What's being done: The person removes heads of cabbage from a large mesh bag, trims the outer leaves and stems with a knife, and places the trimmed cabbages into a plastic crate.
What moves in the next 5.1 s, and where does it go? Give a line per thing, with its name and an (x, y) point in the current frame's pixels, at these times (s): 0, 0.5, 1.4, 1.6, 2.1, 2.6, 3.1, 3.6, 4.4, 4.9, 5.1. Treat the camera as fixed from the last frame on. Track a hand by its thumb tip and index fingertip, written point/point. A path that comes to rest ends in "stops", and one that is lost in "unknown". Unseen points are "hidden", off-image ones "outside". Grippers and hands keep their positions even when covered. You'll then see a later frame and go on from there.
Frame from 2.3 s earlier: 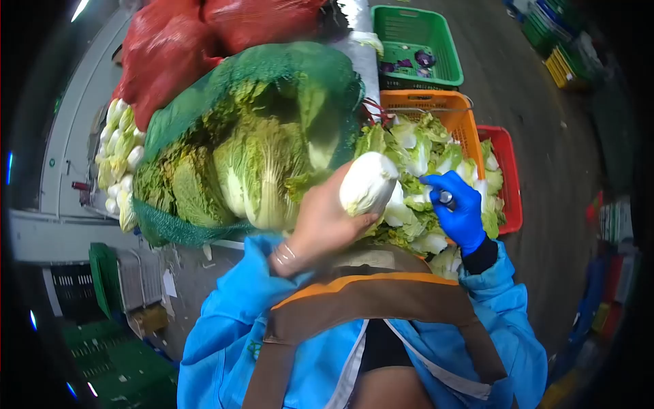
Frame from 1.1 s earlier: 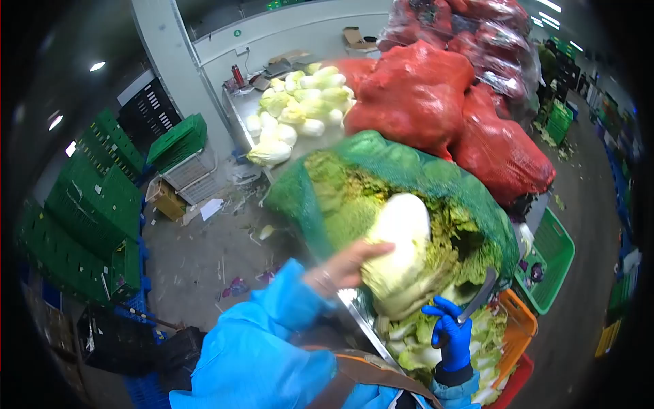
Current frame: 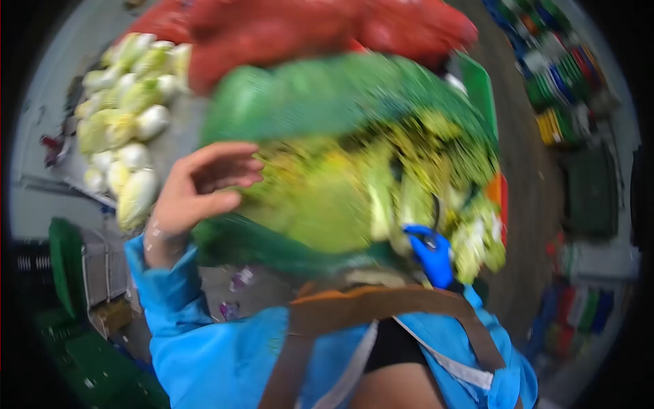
large napa cabbage: (414, 199) (416, 208) (415, 212) (443, 227) (465, 235) (475, 250) (464, 243) (463, 242) (457, 241) (463, 239) (464, 241)
curved knife: (435, 220) (431, 239) (452, 201) (496, 228) (509, 242) (534, 229) (494, 220) (527, 224) (484, 241) (476, 241) (488, 237)
left hand: (241, 196)/(252, 148) (432, 250)/(399, 224) (434, 244)/(415, 233) (457, 276)/(445, 244) (476, 243)/(479, 214) (477, 265)/(491, 242) (479, 269)/(475, 227) (474, 262)/(464, 224) (469, 249)/(456, 227) (469, 252)/(462, 227) (467, 255)/(462, 228)
right hand: (413, 243)/(409, 233) (429, 253)/(428, 255) (448, 227)/(444, 206) (474, 252)/(480, 227) (489, 260)/(493, 247) (513, 249)/(526, 223) (492, 220)/(500, 215) (515, 225)/(520, 218) (484, 248)/(485, 241) (478, 248)/(478, 240) (476, 249)/(473, 244)

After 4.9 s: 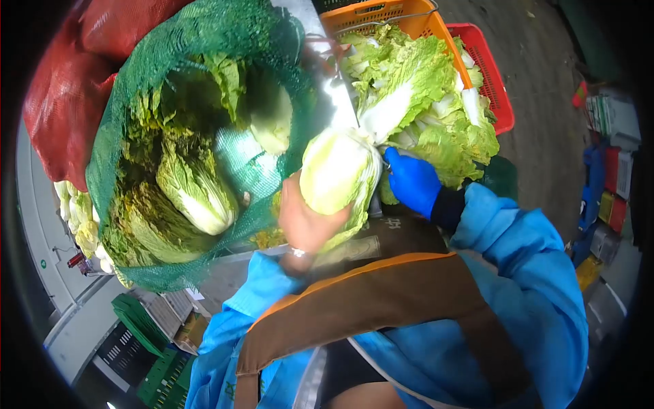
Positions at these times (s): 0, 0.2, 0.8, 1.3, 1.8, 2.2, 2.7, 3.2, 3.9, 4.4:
large napa cabbage: (337, 179) (341, 181) (329, 201) (341, 219) (332, 231) (328, 227) (327, 229) (330, 222) (323, 198) (326, 195)
curved knife: (384, 162) (392, 156) (436, 123) (375, 148) (364, 185) (362, 164) (353, 158) (354, 156) (336, 159) (372, 173)
left hand: (347, 202)/(307, 171) (346, 206)/(310, 173) (303, 250)/(289, 181) (311, 203)/(314, 180) (297, 201)/(305, 182) (278, 185)/(270, 172) (281, 203)/(290, 184) (277, 201)/(291, 188) (344, 225)/(290, 172) (347, 225)/(292, 170)
right hand: (394, 172)/(390, 158) (394, 172)/(389, 164) (419, 188)/(394, 148) (361, 180)/(375, 165) (338, 217)/(345, 188) (349, 225)/(348, 186) (346, 215)/(344, 186) (342, 204)/(343, 176) (341, 217)/(336, 157) (354, 214)/(362, 166)

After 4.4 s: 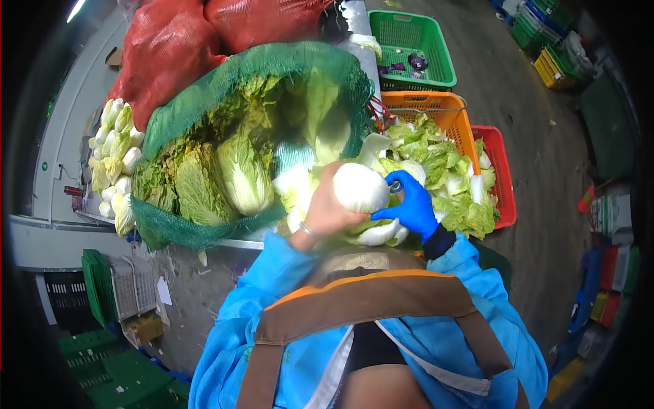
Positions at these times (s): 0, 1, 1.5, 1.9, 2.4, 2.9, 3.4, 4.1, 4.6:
large napa cabbage: (360, 190) (384, 115) (383, 137) (395, 151) (402, 147) (359, 229) (276, 211) (272, 230) (336, 204)
curved knife: (393, 186) (439, 88) (421, 139) (439, 148) (456, 144) (382, 158) (364, 224) (369, 200) (365, 188)
left hand: (369, 214)/(344, 164) (386, 186)/(392, 137) (375, 170)/(348, 133) (349, 161)/(338, 139) (354, 154)/(340, 132) (333, 241)/(354, 174) (264, 234)/(278, 191) (258, 253)/(263, 200) (338, 232)/(340, 183)
right hand: (374, 213)/(388, 181) (464, 143)/(415, 126) (397, 173)/(399, 145) (406, 176)/(405, 156) (421, 175)/(420, 152) (389, 187)/(363, 198) (358, 213)/(352, 207) (379, 220)/(381, 214) (339, 229)/(355, 187)

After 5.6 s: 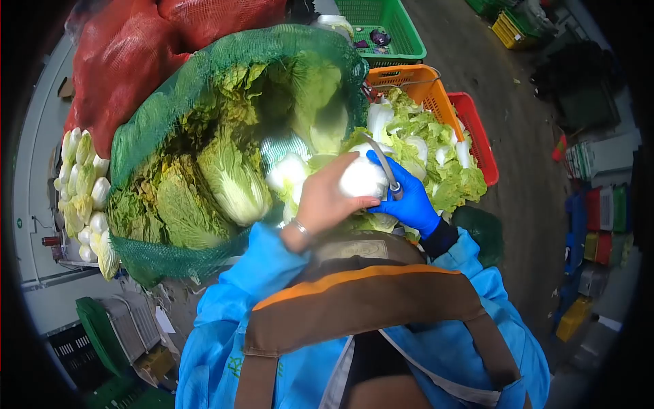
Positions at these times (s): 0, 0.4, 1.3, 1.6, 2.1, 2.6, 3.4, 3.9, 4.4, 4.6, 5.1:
large napa cabbage: (361, 179) (365, 174) (367, 172) (354, 162) (356, 143) (361, 179) (353, 170) (402, 127) (380, 145) (380, 153) (396, 130)
curved knife: (384, 167) (385, 152) (409, 144) (436, 154) (418, 132) (412, 153) (395, 156) (451, 128) (419, 118) (423, 130) (438, 131)
left hand: (375, 206)/(354, 156) (363, 194)/(350, 159) (370, 195)/(356, 144) (362, 189)/(353, 135) (366, 172)/(326, 116) (355, 164)/(346, 121) (309, 113)/(301, 118) (356, 151)/(319, 103) (369, 153)/(343, 89) (324, 132)/(313, 108) (370, 242)/(360, 221)
right hand: (370, 209)/(375, 158) (375, 201)/(376, 147) (390, 174)/(383, 156) (426, 170)/(396, 168) (392, 185)/(377, 148) (390, 215)/(376, 171) (388, 207)/(368, 178) (425, 155)/(408, 138) (419, 157)/(386, 145) (417, 167)/(386, 159) (426, 166)/(395, 153)

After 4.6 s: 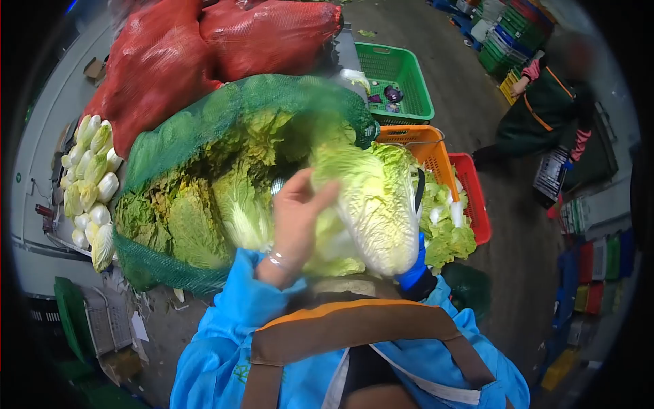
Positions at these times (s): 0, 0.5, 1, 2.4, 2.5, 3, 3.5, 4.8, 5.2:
large napa cabbage: (380, 211) (396, 191) (393, 202) (372, 215) (373, 217) (380, 220) (388, 245) (362, 237) (340, 208)
curved knife: (420, 192) (432, 195) (432, 183) (431, 209) (434, 208) (436, 208) (466, 210) (405, 193) (405, 203)
left hand: (339, 189)/(331, 167) (361, 285)/(355, 266) (391, 197)/(376, 160) (368, 194)/(355, 156) (362, 191)/(357, 167) (305, 162)/(291, 131) (305, 171)/(335, 190) (346, 254)/(355, 216) (340, 261)/(333, 208)
right hand: (411, 224)/(384, 215) (418, 225)/(393, 210) (415, 234)/(398, 206) (395, 254)/(392, 215) (397, 256)/(394, 215) (400, 258)/(397, 217) (417, 254)/(407, 201) (408, 215)/(373, 218) (369, 256)/(364, 202)

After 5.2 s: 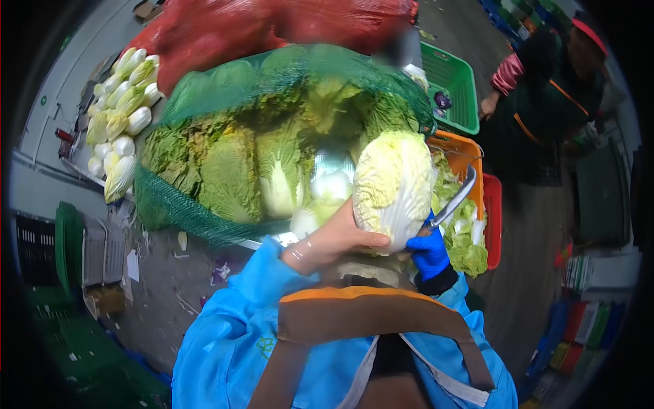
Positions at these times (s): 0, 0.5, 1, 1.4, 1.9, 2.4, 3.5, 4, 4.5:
large napa cabbage: (393, 191) (271, 161) (229, 148) (362, 191) (401, 222) (394, 212) (414, 208) (461, 215) (422, 214)
curved knife: (453, 202) (384, 203) (328, 148) (405, 200) (434, 225) (419, 215) (450, 212) (508, 204) hidden
left hand: (387, 241)/(386, 189) (270, 203)/(281, 167) (211, 194)/(237, 152) (354, 186)/(333, 144) (411, 192)/(409, 164) (397, 169)/(401, 160) (348, 150)/(344, 152) (442, 144)/(428, 98) (432, 170)/(435, 161)
right hand: (410, 244)/(413, 192) (367, 198)/(360, 183) (309, 174)/(302, 159) (369, 215)/(367, 200) (403, 241)/(401, 226) (392, 235)/(391, 220) (414, 232)/(418, 217) (479, 243)/(458, 211) (444, 249)/(415, 225)

